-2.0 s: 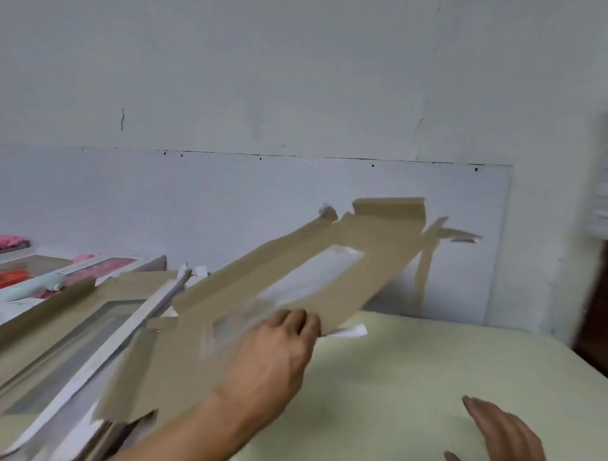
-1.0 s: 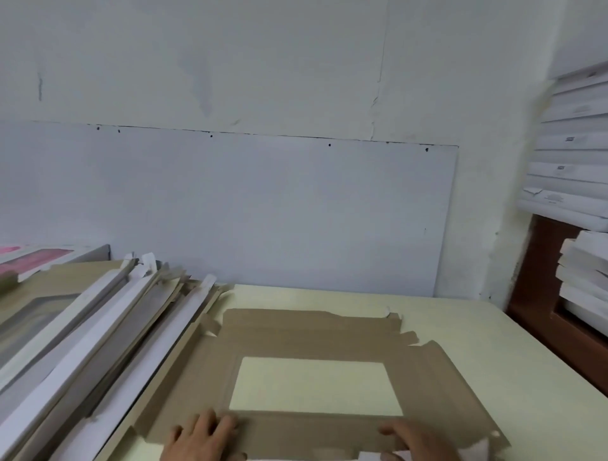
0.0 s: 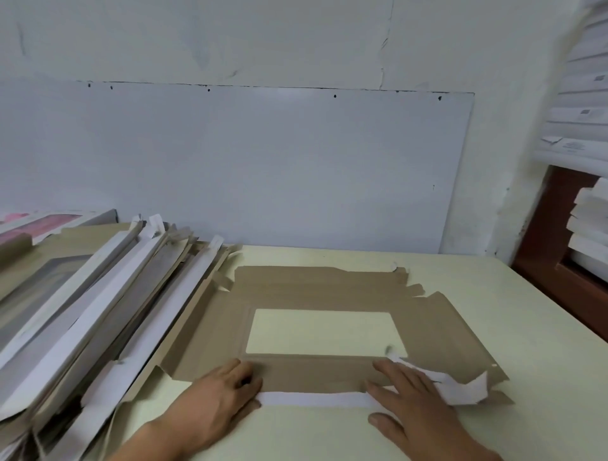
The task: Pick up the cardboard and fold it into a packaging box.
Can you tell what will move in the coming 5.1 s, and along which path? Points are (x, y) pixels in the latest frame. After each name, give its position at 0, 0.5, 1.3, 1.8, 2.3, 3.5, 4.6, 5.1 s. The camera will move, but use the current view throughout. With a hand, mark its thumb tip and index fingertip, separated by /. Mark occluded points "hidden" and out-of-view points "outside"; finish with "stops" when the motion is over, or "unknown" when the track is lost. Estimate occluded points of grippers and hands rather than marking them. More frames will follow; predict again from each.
brown and white windowed cardboard box blank: (325, 333) (329, 337) (331, 340) (356, 339) (341, 339) (340, 330) (342, 336) (348, 338)
left hand: (261, 400)/(253, 397) (302, 377)/(305, 343) (281, 378)/(286, 337) unknown
right hand: (374, 427)/(369, 403) (333, 374)/(327, 346) (397, 399)/(418, 402) (303, 377)/(298, 387) (435, 369)/(386, 356) (412, 401)/(416, 351) (381, 376)/(382, 344) (392, 403)/(416, 410)

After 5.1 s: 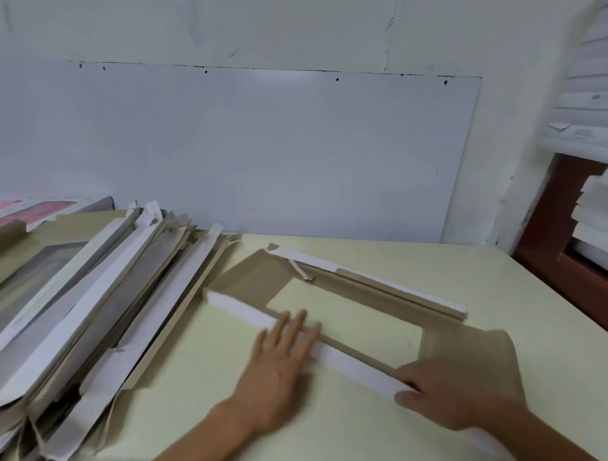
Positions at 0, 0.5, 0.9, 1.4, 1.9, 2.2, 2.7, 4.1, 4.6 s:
brown and white windowed cardboard box blank: (350, 325) (334, 306) (332, 306) (332, 308) (333, 314) (332, 312) (322, 314) (348, 321) (349, 328)
left hand: (306, 367)/(314, 317) (331, 445)/(321, 441) (301, 374)/(299, 373) (327, 434)/(306, 430) (289, 378)/(304, 364) (322, 399)/(306, 403) (331, 401)/(350, 385) (231, 395)/(308, 425) (323, 408)/(296, 417)
right hand: (394, 389)/(418, 396) (294, 352)/(291, 368) (373, 383)/(378, 394) (341, 442)/(348, 427) (373, 384)/(346, 351) (322, 428)/(345, 413) (384, 337)/(375, 342) (303, 328)/(314, 347) (394, 416)/(409, 435)

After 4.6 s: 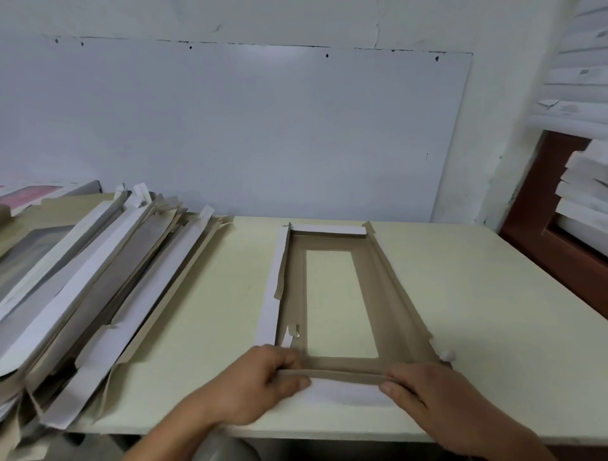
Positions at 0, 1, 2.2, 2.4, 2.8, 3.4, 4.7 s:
brown and white windowed cardboard box blank: (336, 301) (340, 309) (346, 307) (352, 312) (349, 306) (337, 301) (338, 297)
left hand: (311, 376)/(285, 385) (281, 396)/(300, 384) (236, 392)/(283, 368) (257, 405)/(282, 383) (253, 454)/(292, 394) (283, 407)/(287, 392) (297, 371)/(297, 365)
right hand: (379, 381)/(393, 398) (365, 381)/(344, 363) (307, 418)/(307, 380) (307, 447)/(305, 396) outside (337, 443)/(321, 436) (446, 379)/(408, 369)

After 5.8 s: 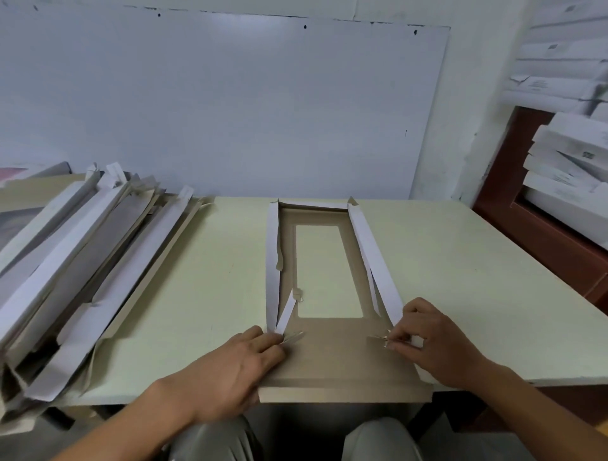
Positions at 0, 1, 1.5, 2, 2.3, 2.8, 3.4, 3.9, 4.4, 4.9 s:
brown and white windowed cardboard box blank: (324, 270) (327, 271) (329, 268) (329, 271) (322, 282) (321, 285) (316, 273) (299, 260) (300, 260) (303, 263)
left hand: (262, 376)/(285, 355) (277, 315)/(273, 304) (283, 311)/(270, 327) (277, 343)/(303, 339) (237, 345)/(256, 346) (213, 297)/(248, 276) (317, 369)/(327, 367) (248, 344)/(252, 344) (261, 342)/(254, 351) (275, 330)/(267, 337)
right hand: (390, 351)/(393, 348) (402, 323)/(389, 327) (371, 346)/(369, 341) (354, 374)/(352, 356) (402, 319)/(382, 305) (344, 324)/(352, 330) (279, 280)/(275, 282) (382, 290)/(390, 304) (353, 348)/(349, 349) (343, 402)/(325, 380)

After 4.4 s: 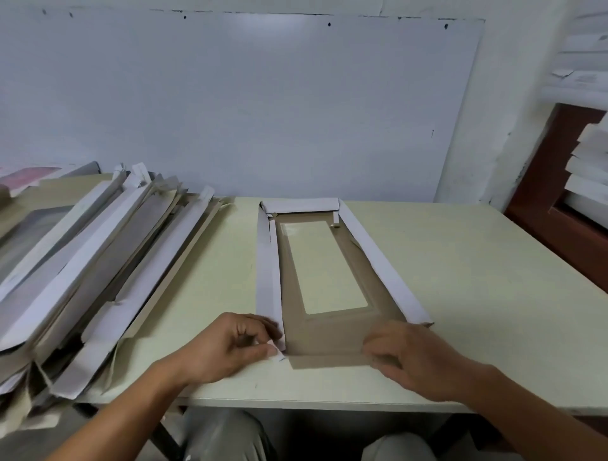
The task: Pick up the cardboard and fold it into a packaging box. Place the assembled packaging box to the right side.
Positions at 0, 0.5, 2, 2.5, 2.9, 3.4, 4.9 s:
brown and white windowed cardboard box blank: (321, 266) (323, 268) (325, 270) (325, 267) (324, 265) (327, 267) (531, 270)
left hand: (279, 350)/(272, 359) (293, 338)/(285, 344) (293, 362)/(281, 358) (286, 315)/(277, 328) (284, 309)/(283, 308) (291, 338)/(298, 343) unknown
right hand: (375, 361)/(371, 362) (363, 418)/(345, 394) (399, 339)/(422, 354) (396, 313)/(410, 331) (374, 353)/(376, 340) (382, 338)/(352, 323) unknown

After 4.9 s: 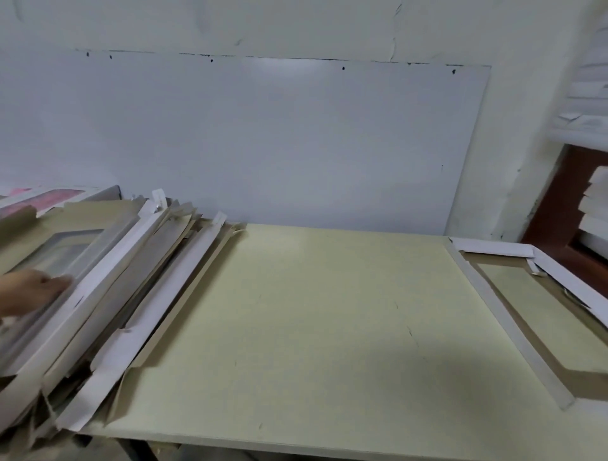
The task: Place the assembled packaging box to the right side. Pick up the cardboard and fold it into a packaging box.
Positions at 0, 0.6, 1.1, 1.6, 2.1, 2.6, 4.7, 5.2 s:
brown and white windowed cardboard box blank: hidden hidden (149, 254) (332, 342) (331, 339) (325, 339) (335, 326) (331, 334)

